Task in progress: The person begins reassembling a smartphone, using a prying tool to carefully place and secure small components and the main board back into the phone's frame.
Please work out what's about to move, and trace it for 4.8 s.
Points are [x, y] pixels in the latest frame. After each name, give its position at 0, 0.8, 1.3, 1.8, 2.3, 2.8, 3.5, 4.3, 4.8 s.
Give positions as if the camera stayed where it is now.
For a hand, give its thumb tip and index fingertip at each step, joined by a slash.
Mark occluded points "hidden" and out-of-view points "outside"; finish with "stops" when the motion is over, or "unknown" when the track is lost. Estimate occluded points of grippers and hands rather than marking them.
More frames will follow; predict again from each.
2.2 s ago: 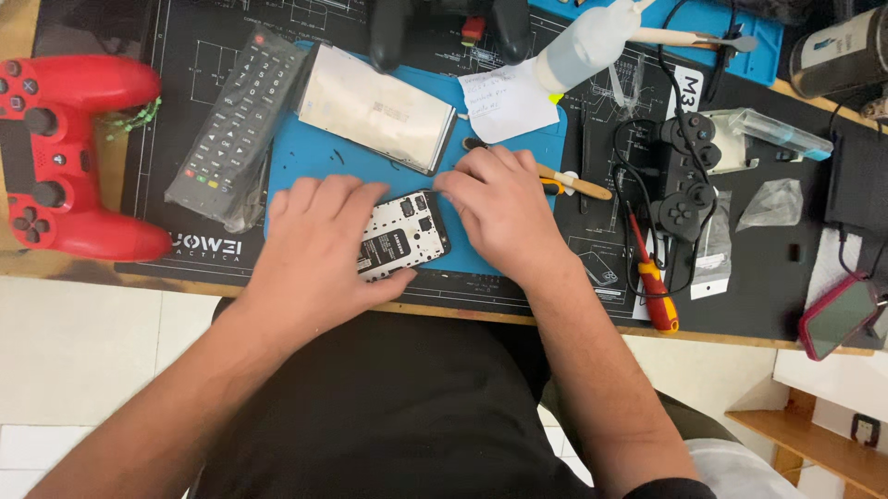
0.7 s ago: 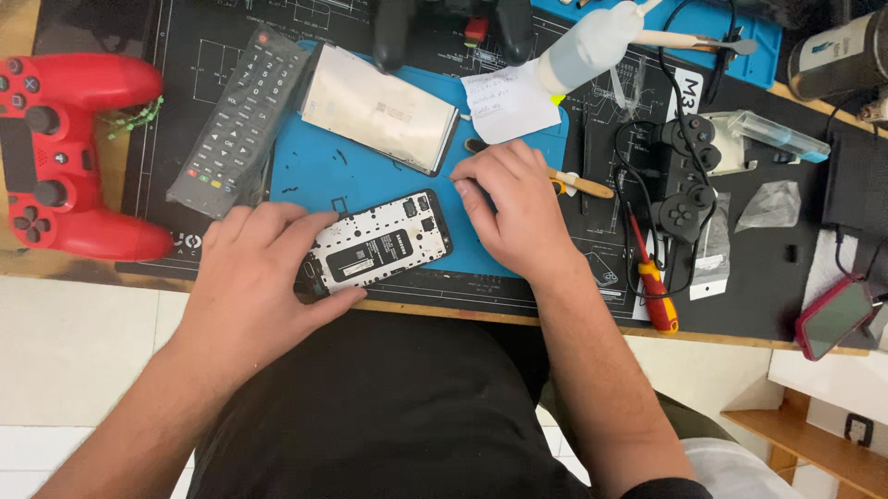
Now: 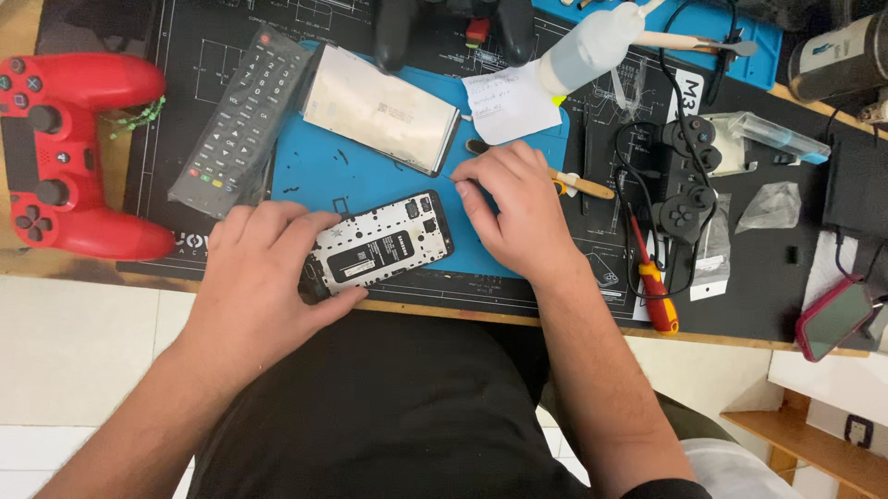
dark smartphone with exposed inner frame: [379, 244] [383, 244] [383, 242] [384, 243] [388, 242] [392, 237] [390, 236] [397, 245] [393, 245]
left hand: [357, 294]/[332, 218] [360, 282]/[343, 214] [371, 292]/[338, 216] [376, 291]/[342, 221] [377, 285]/[342, 232] [349, 256]/[341, 234] [350, 247]/[343, 229] [395, 261]/[408, 258] [394, 263]/[406, 262]
right hand: [463, 183]/[457, 185] [476, 182]/[467, 183] [479, 190]/[473, 199] [472, 190]/[464, 200] [468, 190]/[462, 198] [481, 184]/[462, 190] [478, 184]/[462, 193] [485, 254]/[470, 254] [478, 249]/[460, 259]

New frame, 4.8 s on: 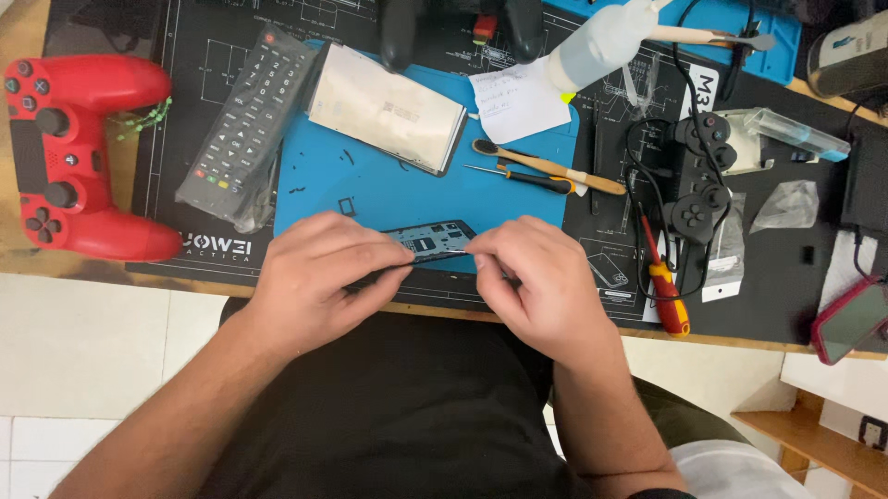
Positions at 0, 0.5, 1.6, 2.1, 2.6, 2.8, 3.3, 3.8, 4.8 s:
dark smartphone with exposed inner frame: [398, 247] [398, 247] [398, 245] [384, 248] [379, 248] [385, 248] [391, 246] [392, 245] [383, 214]
thin metal prying tool: [461, 252] [462, 251] [388, 261] [348, 267] [339, 267] [377, 255] [476, 242] [516, 236] [493, 234]
left hand: [400, 265]/[411, 263] [399, 263]/[412, 258] [392, 262]/[390, 222] [374, 263]/[366, 252] [370, 255]/[361, 259] [383, 264]/[360, 254] [382, 264]/[362, 252] [374, 254]/[365, 243] [363, 216]/[351, 197]
right hand: [484, 251]/[466, 260] [486, 249]/[470, 260] [410, 266]/[397, 266] [377, 272]/[361, 272] [371, 262]/[359, 269] [406, 249]/[391, 263] [495, 237]/[482, 245] [520, 236]/[507, 236] [498, 232]/[486, 229]

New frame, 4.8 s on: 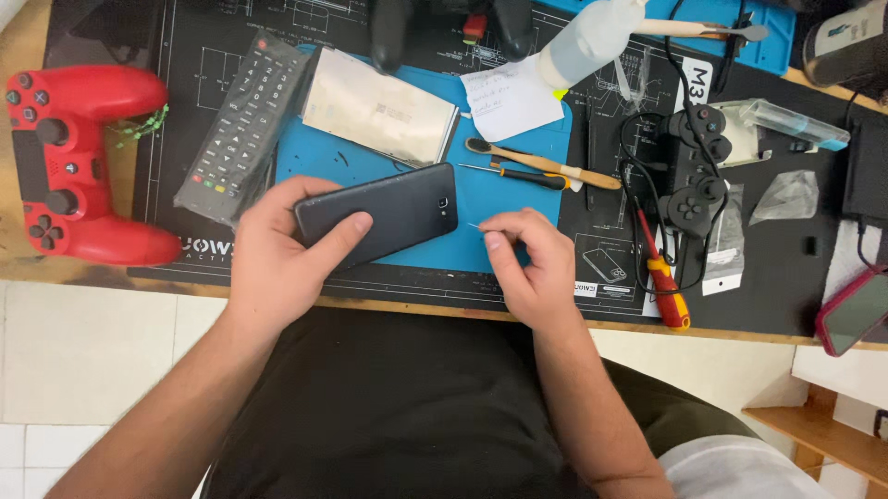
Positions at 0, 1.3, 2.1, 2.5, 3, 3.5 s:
dark smartphone with exposed inner frame: [379, 215] [379, 215] [380, 216] [381, 216] [384, 216] [400, 228]
thin metal prying tool: [488, 231] [462, 251] [470, 222] [468, 231] [455, 218] [500, 216]
left hand: [359, 217]/[347, 198] [358, 216]/[337, 180] [360, 220]/[342, 187] [360, 220]/[341, 187] [366, 231]/[347, 184] [375, 240]/[369, 217]
right hand: [494, 230]/[481, 227] [466, 251]/[459, 253] [474, 226]/[462, 219] [467, 231]/[457, 227] [457, 221]/[446, 215] [514, 214]/[497, 211]

